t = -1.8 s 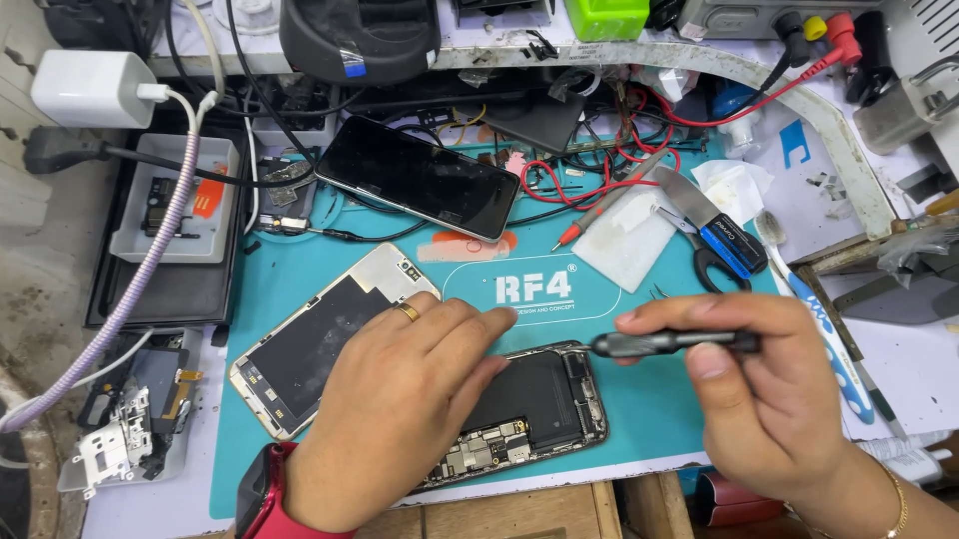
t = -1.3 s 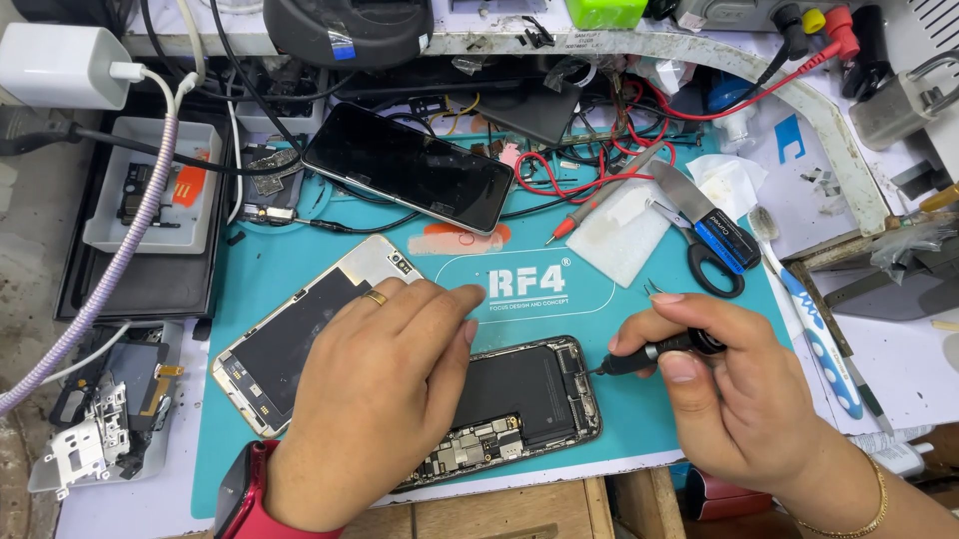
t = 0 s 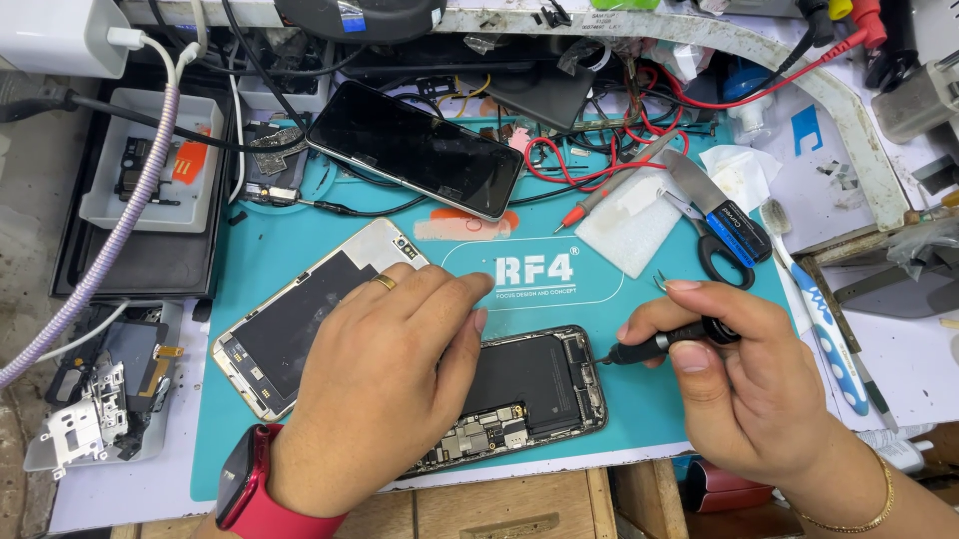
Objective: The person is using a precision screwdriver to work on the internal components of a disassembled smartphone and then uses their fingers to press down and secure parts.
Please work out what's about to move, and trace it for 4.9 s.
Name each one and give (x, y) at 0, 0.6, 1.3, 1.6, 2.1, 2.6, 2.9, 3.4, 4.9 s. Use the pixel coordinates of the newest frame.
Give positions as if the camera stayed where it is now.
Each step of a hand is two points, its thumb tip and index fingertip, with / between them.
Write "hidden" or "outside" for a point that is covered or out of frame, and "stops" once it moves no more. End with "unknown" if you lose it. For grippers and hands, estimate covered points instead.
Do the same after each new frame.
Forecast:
dark grey precision screwdriver: (668, 343) (665, 346) (661, 344) (656, 344) (652, 354) (667, 341) (683, 351) (676, 365) (663, 341)
left hand: (475, 316)/(483, 291) (476, 316)/(483, 293) (474, 317)/(481, 294) (476, 317)/(483, 294) (475, 318)/(482, 295) (492, 331)/(500, 303) (559, 403)/(551, 378) (562, 395)/(537, 418) (464, 313)/(470, 292)
right hand: (690, 349)/(682, 289) (684, 355)/(676, 293) (686, 350)/(677, 291) (664, 367)/(662, 291) (635, 378)/(649, 321) (657, 367)/(697, 290) (666, 376)/(736, 309) (659, 400)/(725, 333) (638, 364)/(688, 292)

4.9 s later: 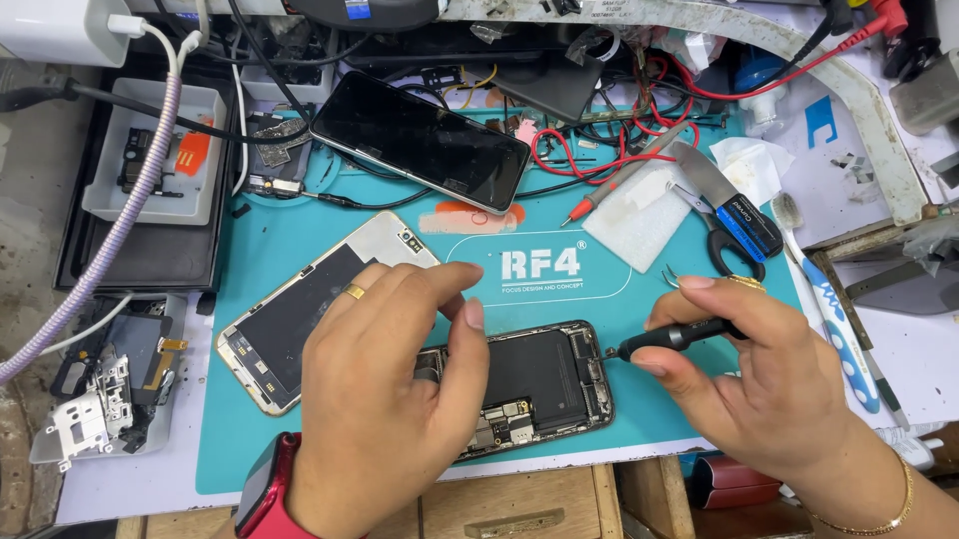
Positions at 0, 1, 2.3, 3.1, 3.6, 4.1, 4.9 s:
dark grey precision screwdriver: (673, 337) (662, 345) (656, 352) (661, 349) (660, 340) (618, 274) (624, 310)
left hand: (471, 307)/(477, 286) (467, 306)/(475, 289) (463, 342)/(497, 229) (460, 333)/(488, 234) (481, 346)/(518, 248) (445, 324)/(476, 232) (490, 321)/(487, 297)
right hand: (647, 360)/(699, 287) (637, 384)/(666, 314) (656, 376)/(648, 329) (645, 378)/(658, 324) (650, 368)/(661, 306) (654, 299)/(647, 302) (665, 340)/(659, 336)

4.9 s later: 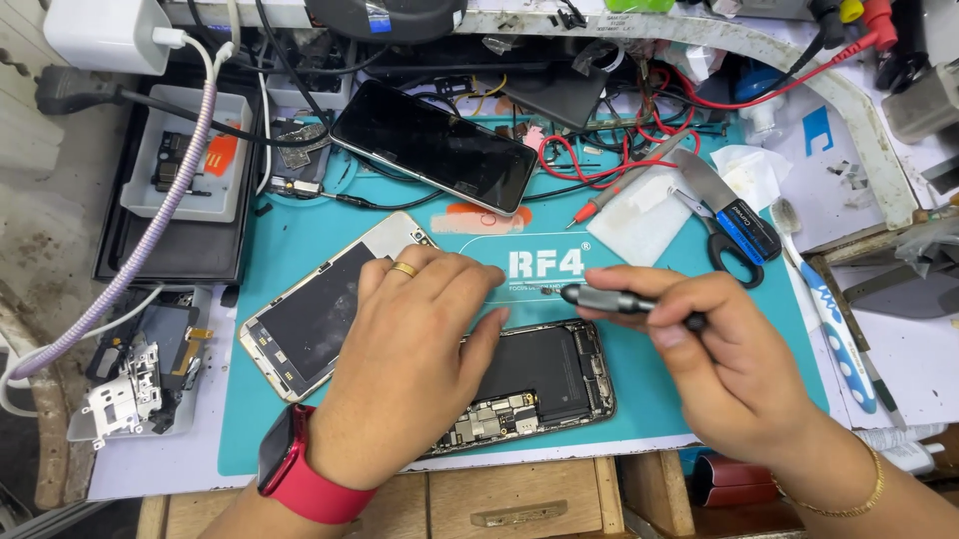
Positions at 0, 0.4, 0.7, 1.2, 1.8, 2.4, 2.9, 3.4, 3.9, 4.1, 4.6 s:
dark grey precision screwdriver: (626, 304) (639, 319) (640, 327) (642, 332) (636, 333) (678, 308) (675, 310) (657, 310) (655, 316) (658, 308) (654, 318)
left hand: (499, 314)/(497, 291) (528, 330)/(514, 321) (530, 328)/(515, 335) (534, 333)/(517, 340) (531, 333)/(513, 342) (520, 328)/(527, 308) (485, 294)/(500, 279) (491, 297)/(500, 281) (495, 299)/(503, 282) (496, 301)/(504, 284) (497, 302)/(502, 290)
right hand: (665, 332)/(659, 328) (694, 341)/(683, 331) (694, 341)/(686, 335) (696, 344)/(686, 339) (690, 347)/(682, 341) (713, 315)/(720, 279) (703, 314)/(705, 267) (658, 333)/(677, 261) (649, 344)/(669, 281) (654, 336)/(675, 270) (646, 344)/(665, 290)

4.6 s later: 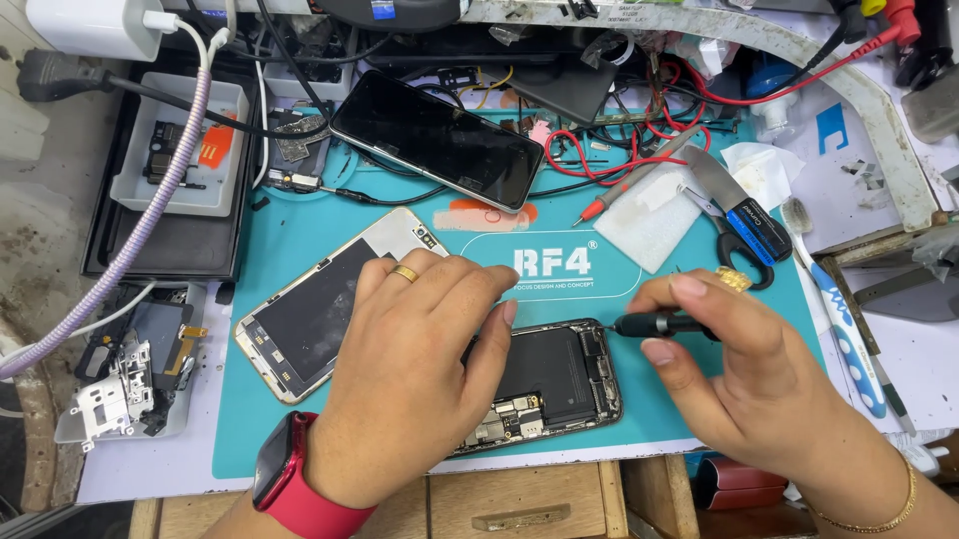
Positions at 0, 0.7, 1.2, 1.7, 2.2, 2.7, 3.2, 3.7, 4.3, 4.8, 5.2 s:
dark grey precision screwdriver: (667, 322) (665, 324) (665, 320) (681, 323) (623, 307) (635, 328) (641, 344) (643, 347) (645, 347) (644, 344) (681, 316)
left hand: (505, 304)/(510, 292) (511, 333)/(527, 275) (493, 343)/(525, 261) (482, 336)/(521, 256) (480, 340)/(524, 264) (519, 334)/(512, 320) (526, 333)/(513, 345) (521, 330)/(510, 353) (520, 328)/(513, 350) (534, 339)/(520, 346) (482, 325)/(523, 305)
right hand: (657, 348)/(681, 294) (651, 348)/(674, 299) (661, 346)/(674, 294) (684, 331)/(709, 308) (661, 332)/(654, 331) (686, 355)/(686, 355) (697, 365)/(688, 364) (699, 367)/(694, 367) (699, 365)/(693, 365) (697, 361)/(688, 347) (712, 322)/(713, 272)

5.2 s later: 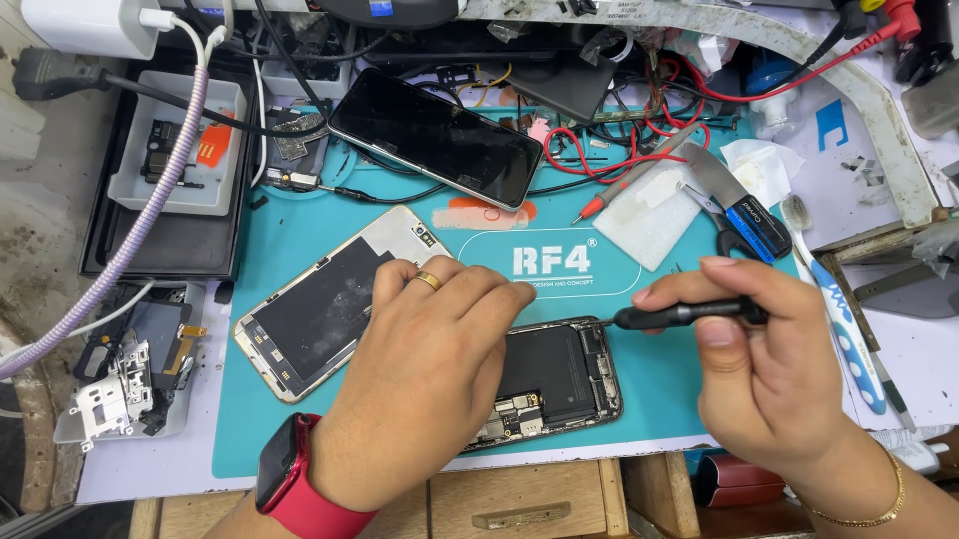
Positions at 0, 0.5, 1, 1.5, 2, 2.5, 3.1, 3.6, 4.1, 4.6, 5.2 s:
dark grey precision screwdriver: (682, 314) (669, 316) (661, 322) (658, 320) (656, 326) (657, 325) (657, 327) (711, 227) (698, 230) stops
curved metal tweezers: (677, 269) (677, 269) (677, 269) (677, 269) (677, 269) (677, 269) (677, 269) (677, 269) (705, 299) (682, 306) (625, 318)
left hand: (483, 324)/(524, 304) (479, 321)/(518, 298) (471, 305)/(504, 277) (476, 306)/(507, 282) (484, 306)/(508, 286) (479, 308)/(508, 286) (484, 310)/(509, 288) (486, 306)/(505, 289) (500, 312)/(498, 310) (539, 352)/(524, 323) (548, 449)/(563, 320)
right hand: (712, 320)/(713, 271) (696, 324)/(691, 271) (658, 346)/(699, 286) (654, 350)/(686, 278) (655, 348)/(677, 289) (663, 349)/(680, 286) (646, 353)/(679, 292) (722, 241)/(717, 215) (693, 301)/(696, 284) (660, 309)/(657, 275) (651, 323)/(615, 304)

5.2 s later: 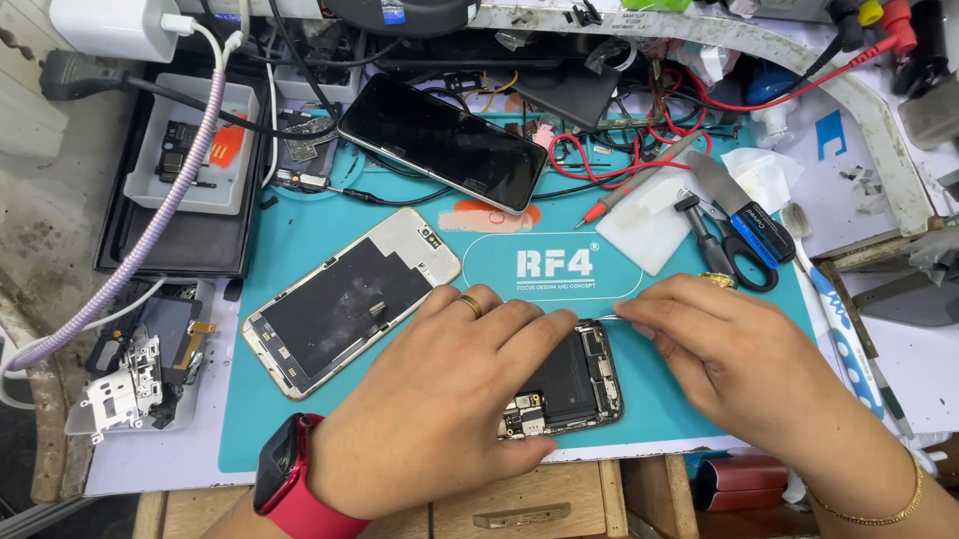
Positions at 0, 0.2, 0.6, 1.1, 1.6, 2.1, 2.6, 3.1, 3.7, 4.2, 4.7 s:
right hand: (654, 328)/(618, 308) (651, 328)/(618, 311) (648, 331)/(617, 313) (645, 330)/(614, 312) (637, 328)/(610, 315) (641, 326)/(613, 313) (641, 326)/(612, 314) (633, 326)/(606, 313) stops

